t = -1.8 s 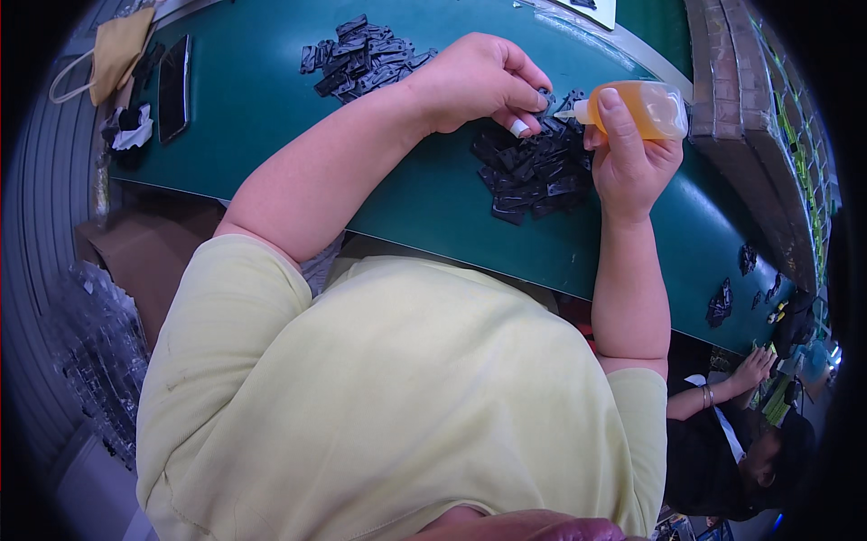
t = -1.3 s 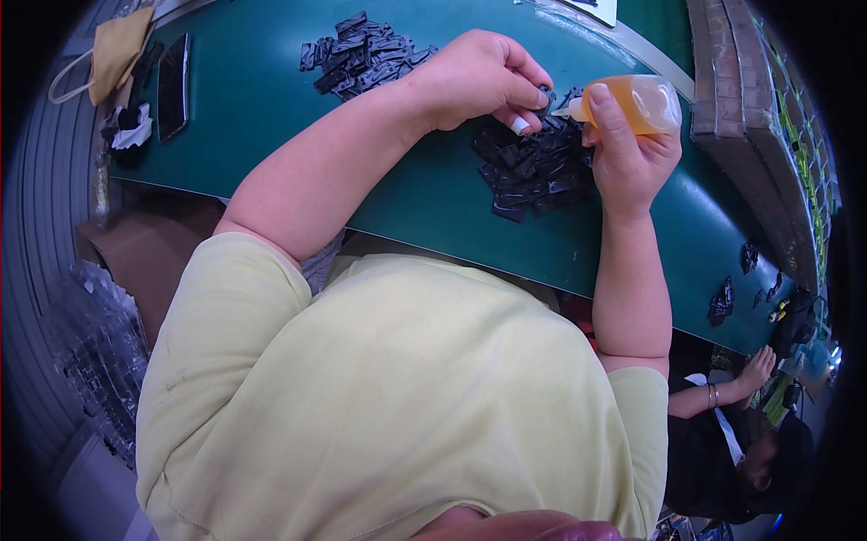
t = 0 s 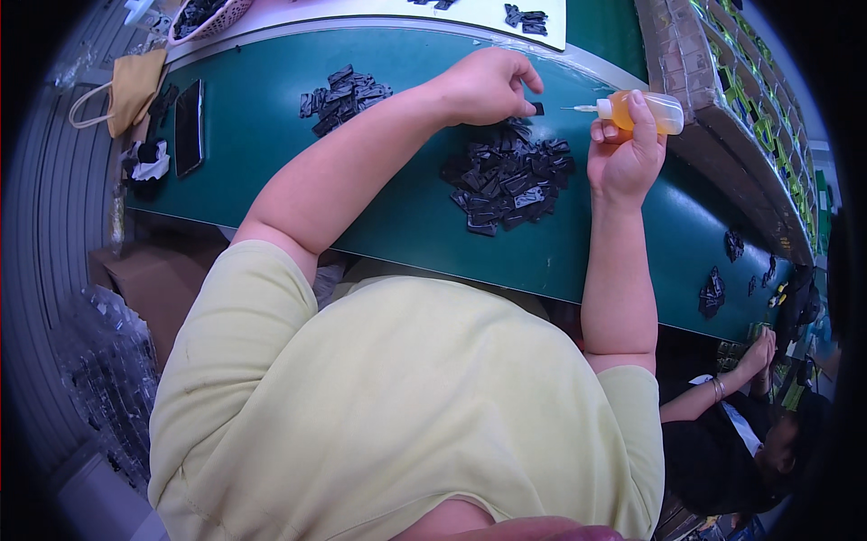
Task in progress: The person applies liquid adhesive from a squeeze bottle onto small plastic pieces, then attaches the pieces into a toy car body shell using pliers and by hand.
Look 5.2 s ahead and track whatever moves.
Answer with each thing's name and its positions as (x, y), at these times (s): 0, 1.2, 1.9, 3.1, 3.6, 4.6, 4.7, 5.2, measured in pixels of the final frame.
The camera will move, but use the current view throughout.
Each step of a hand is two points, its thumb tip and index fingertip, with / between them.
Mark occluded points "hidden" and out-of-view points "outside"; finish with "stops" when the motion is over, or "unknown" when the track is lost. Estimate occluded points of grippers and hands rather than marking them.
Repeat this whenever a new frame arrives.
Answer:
squeeze bottle of amber glue: (641, 112) (597, 114) (603, 118) (635, 112) (631, 111) (612, 98) stops
small black plastic piece: hidden (523, 130) (521, 126) (522, 18) hidden hidden hidden hidden
small black plastic piece: hidden hidden hidden hidden outside (498, 118) (489, 115) (488, 100)
left hand: (529, 115)/(530, 101) (520, 133)/(519, 119) (522, 125)/(516, 114) (517, 22)/(510, 17) outside (494, 111)/(503, 101) (488, 103)/(497, 95) (486, 108)/(495, 92)
right hand: (637, 97)/(637, 95) (569, 108)/(582, 98) (585, 110)/(590, 102) (628, 100)/(630, 99) (621, 94)/(624, 94) (604, 81)/(603, 82) (603, 81)/(602, 80) (598, 84)/(594, 79)

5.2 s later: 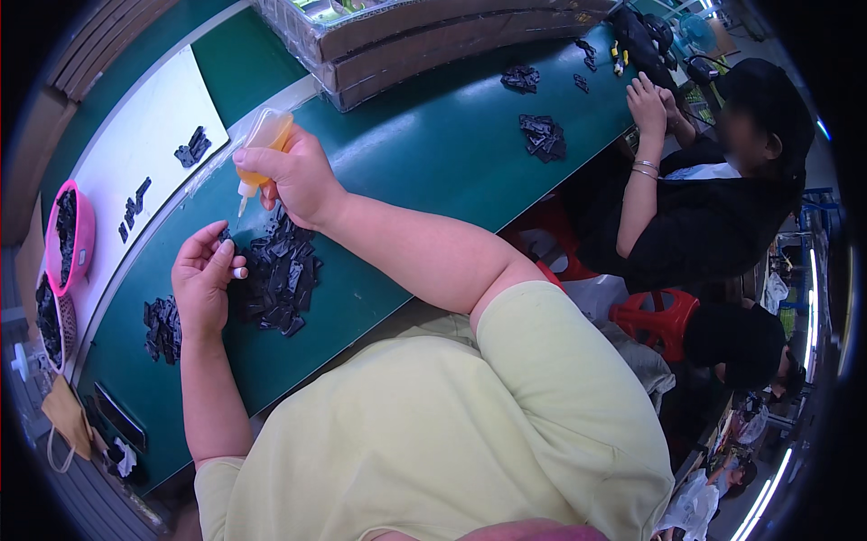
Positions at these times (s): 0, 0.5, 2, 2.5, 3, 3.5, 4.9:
squeeze bottle of amber glue: (264, 146) (262, 148) (224, 199) (220, 210) (219, 216) (266, 136) (355, 177)
small black plastic piece: (224, 237) (222, 234) (249, 225) (245, 225) (243, 222) (241, 219) hidden
left hand: (226, 244)/(223, 224) (223, 243)/(220, 221) (247, 232)/(245, 216) (238, 229)/(238, 215) unknown
right hand: (241, 155)/(248, 145) (238, 158)/(245, 148) (236, 190)/(243, 167) (239, 192)/(241, 176) (238, 202)/(240, 182) (280, 111)/(277, 108) (355, 183)/(357, 146)

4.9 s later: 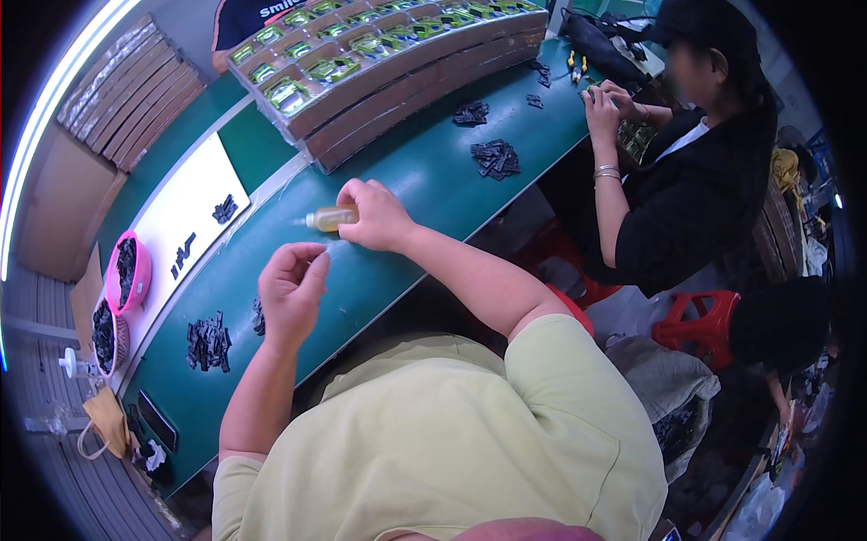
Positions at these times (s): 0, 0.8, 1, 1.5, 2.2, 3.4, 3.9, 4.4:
squeeze bottle of amber glue: (335, 218) (355, 199) stops
green toy car body shell: (593, 95) (593, 95) (599, 91) (609, 83) (621, 75) (453, 139) (447, 125) (448, 122)
left hand: (322, 257)/(319, 252) (479, 294)/(473, 289) (526, 213)/(520, 214) (527, 212)/(523, 212) (525, 211)/(522, 209) (464, 153)/(478, 156) (449, 149)/(470, 146) (449, 156)/(470, 148)
right hand: (344, 226)/(342, 197) (350, 220)/(355, 192) (466, 158)/(467, 150) (625, 82)/(627, 89) (614, 85)/(614, 79) (520, 146)/(494, 118) (486, 177)/(488, 162) (488, 178)/(492, 161)

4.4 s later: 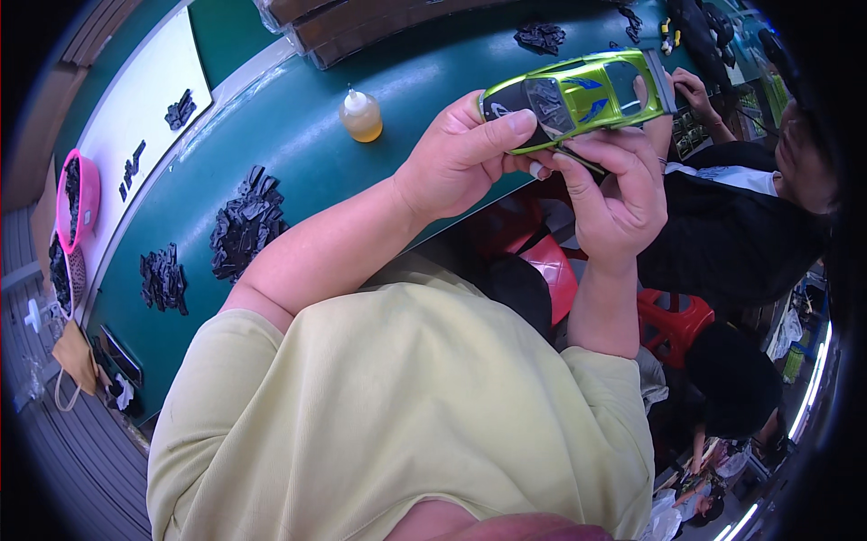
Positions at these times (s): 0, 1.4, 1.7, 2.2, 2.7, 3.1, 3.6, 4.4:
green toy car body shell: (574, 99) (526, 82) (520, 90) (533, 80) (526, 75) (497, 123) (317, 258) (312, 276)
yellow-handled pliers: (669, 35) (669, 35) (654, 31) (660, 43) (698, 33) (632, 173) (470, 291) (415, 346)
left hand: (524, 114)/(553, 111) (491, 151)/(487, 122) (500, 160)/(486, 136) (500, 156)/(481, 132) (508, 132)/(491, 117) (492, 154)/(470, 131) (388, 203)/(370, 172) (394, 222)/(361, 160)
right hand: (559, 156)/(577, 142) (665, 45)/(664, 42) (666, 49)/(660, 21) (670, 69)/(677, 56) (679, 47)/(692, 47) (625, 218)/(623, 183) (532, 329)/(472, 296) (506, 359)/(460, 339)

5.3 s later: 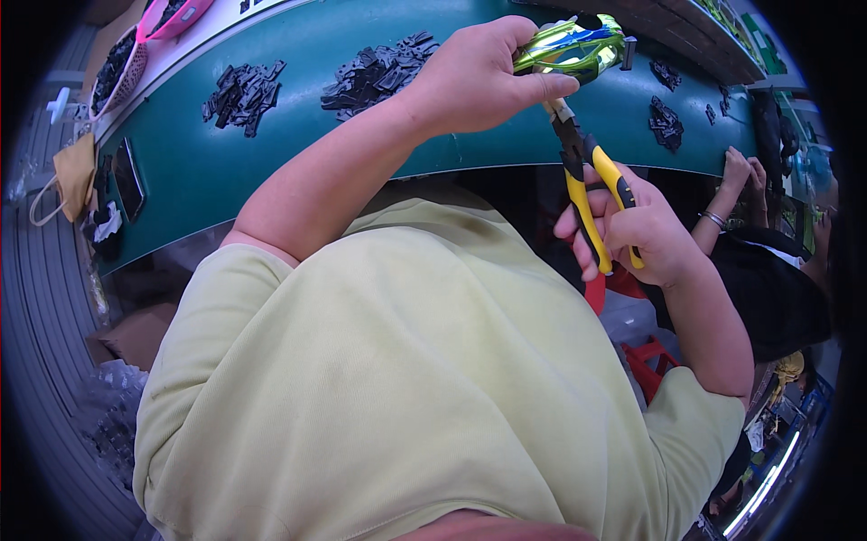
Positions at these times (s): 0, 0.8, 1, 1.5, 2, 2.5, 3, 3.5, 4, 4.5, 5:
green toy car body shell: (569, 50) (569, 53) (572, 59) (575, 65) (541, 39) (547, 76) (550, 100) (551, 111) (558, 105) stops
yellow-handled pliers: (587, 173) (600, 174) (599, 175) (599, 178) (591, 187) (619, 104) (599, 77) stops
left hand: (573, 94)/(538, 62) (567, 85)/(539, 74) (566, 94)/(538, 75) (573, 108)/(545, 68) (550, 64)/(524, 61) (539, 63)/(530, 85) (547, 79)/(541, 108) (561, 102)/(545, 117) (557, 89)/(552, 112) (568, 108)/(554, 117) (561, 93)/(559, 119)
right hand: (612, 239)/(578, 201) (631, 252)/(589, 225) (630, 251)/(589, 225) (614, 240)/(600, 226) (620, 264)/(581, 236) (610, 134)/(625, 130) (599, 134)/(605, 121) (563, 147)/(563, 144) (567, 165)/(570, 146) (563, 152)/(567, 149) (560, 164)/(568, 146)

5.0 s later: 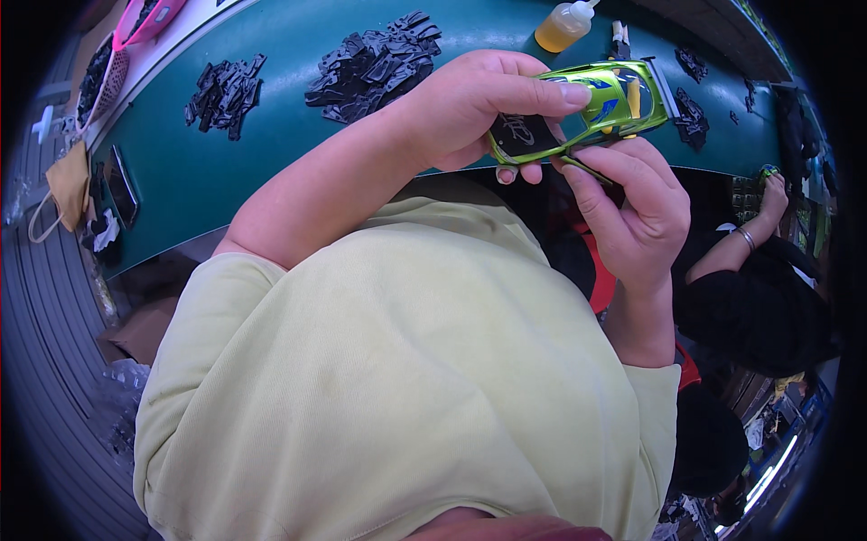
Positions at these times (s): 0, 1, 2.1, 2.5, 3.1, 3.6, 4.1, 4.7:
green toy car body shell: (580, 110) (563, 79) (520, 50) (526, 51) (524, 43) (510, 39) (526, 52) (563, 63)
yellow-handled pliers: (625, 78) (628, 89) (564, 194) (568, 193) (569, 183) (570, 181) (577, 186) (598, 194)
left hand: (578, 93)/(574, 119) (552, 88)/(546, 82) (535, 73)/(509, 70) (537, 85)/(502, 76) (530, 77)/(499, 69) (524, 57)/(494, 64) (537, 72)/(503, 75) (569, 102)/(526, 88)
right hand: (573, 173)/(584, 156) (605, 112)/(645, 112) (615, 279)/(557, 216) (612, 269)/(562, 198) (623, 265)/(570, 207) (624, 263)/(567, 199) (629, 267)/(570, 211) (644, 266)/(595, 227)

